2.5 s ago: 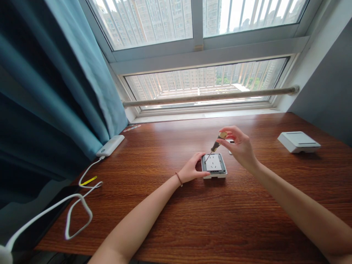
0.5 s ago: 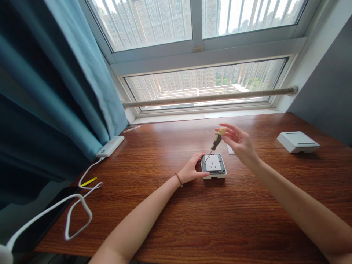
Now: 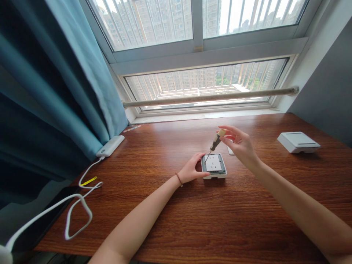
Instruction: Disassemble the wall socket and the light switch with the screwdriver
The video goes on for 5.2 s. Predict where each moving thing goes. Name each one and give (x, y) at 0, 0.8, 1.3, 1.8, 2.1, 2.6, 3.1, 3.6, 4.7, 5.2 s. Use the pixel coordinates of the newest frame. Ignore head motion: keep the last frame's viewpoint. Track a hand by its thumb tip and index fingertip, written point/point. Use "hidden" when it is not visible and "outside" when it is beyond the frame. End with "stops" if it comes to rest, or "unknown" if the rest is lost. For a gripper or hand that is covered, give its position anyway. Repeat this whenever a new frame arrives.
yellow and black screwdriver: (215, 144) (216, 145) (216, 145) (217, 145) (219, 141) (228, 157) (227, 157) (226, 156) (225, 155) (223, 154)
small metal screw: hidden hidden hidden hidden (205, 161) (204, 162) (203, 162) (203, 161) (167, 157) (167, 158)
left hand: (210, 175)/(209, 154) (210, 175)/(208, 154) (210, 175)/(208, 154) (210, 175)/(209, 154) (209, 176)/(207, 154) (206, 170)/(205, 164) (205, 163)/(205, 164) (204, 161)/(204, 162) (167, 154)/(166, 156) (167, 155)/(167, 158)
right hand: (220, 138)/(219, 128) (220, 138)/(219, 130) (218, 139)/(218, 129) (218, 140)/(219, 128) (226, 133)/(229, 122) (215, 148)/(218, 145) (214, 150)/(216, 145) (215, 153)/(215, 146) stops

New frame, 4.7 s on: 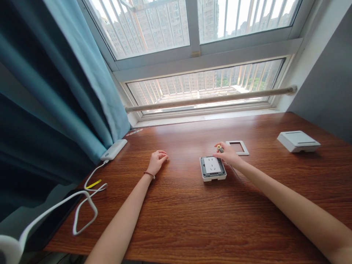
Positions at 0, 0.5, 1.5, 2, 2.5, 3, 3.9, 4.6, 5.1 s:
yellow and black screwdriver: (224, 156) (223, 155) (223, 154) (229, 156) (226, 158) (209, 153) (206, 146) (209, 149) (211, 149)
left hand: (168, 157)/(168, 158) (168, 158)/(168, 160) (165, 157)/(166, 160) (164, 155)/(165, 156) (169, 155)/(165, 155) (218, 158)/(218, 161) (214, 150)/(211, 148) (218, 153)/(214, 152) (218, 154)/(215, 148)
right hand: (214, 155)/(215, 148) (214, 155)/(215, 148) (214, 155)/(215, 149) (220, 142)/(219, 140) (217, 142)/(218, 139) (216, 154)/(216, 138) (223, 181)/(220, 151) stops

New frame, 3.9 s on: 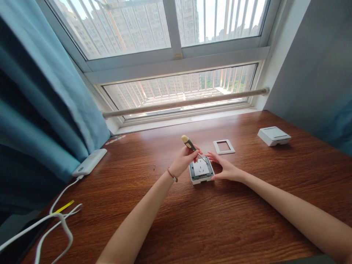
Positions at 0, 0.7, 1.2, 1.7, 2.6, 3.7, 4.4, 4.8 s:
yellow and black screwdriver: (194, 148) (198, 151) (199, 151) (207, 148) (201, 148) (204, 148) (202, 147) (200, 148)
left hand: (202, 151)/(199, 150) (206, 154)/(202, 154) (206, 156)/(203, 149) (216, 156)/(211, 152) (209, 154)/(210, 151) (211, 154)/(205, 149) (208, 153)/(207, 148) (209, 152)/(207, 145)

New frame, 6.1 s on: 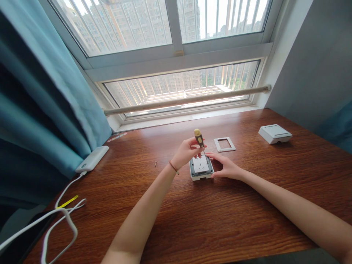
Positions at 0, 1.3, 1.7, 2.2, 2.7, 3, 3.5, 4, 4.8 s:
left hand: (208, 149)/(206, 142) (205, 149)/(204, 140) (207, 150)/(204, 140) (209, 150)/(204, 145) (206, 151)/(206, 144) (209, 151)/(205, 143) (210, 152)/(205, 144) (207, 152)/(206, 141) (201, 152)/(198, 155)

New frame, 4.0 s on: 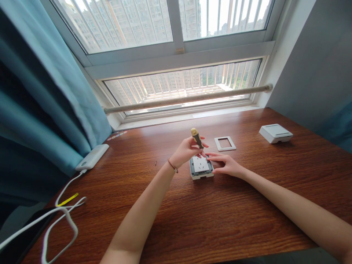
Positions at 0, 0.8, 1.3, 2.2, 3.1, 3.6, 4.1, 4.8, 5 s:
left hand: (207, 151)/(206, 140) (201, 151)/(199, 154) (202, 154)/(199, 155) (202, 141)/(200, 145) (206, 144)/(204, 146) (209, 148)/(205, 149) (208, 151)/(206, 146) stops
right hand: (213, 174)/(206, 160) (211, 161)/(210, 161) (208, 161)/(207, 163) (212, 175)/(204, 152) stops

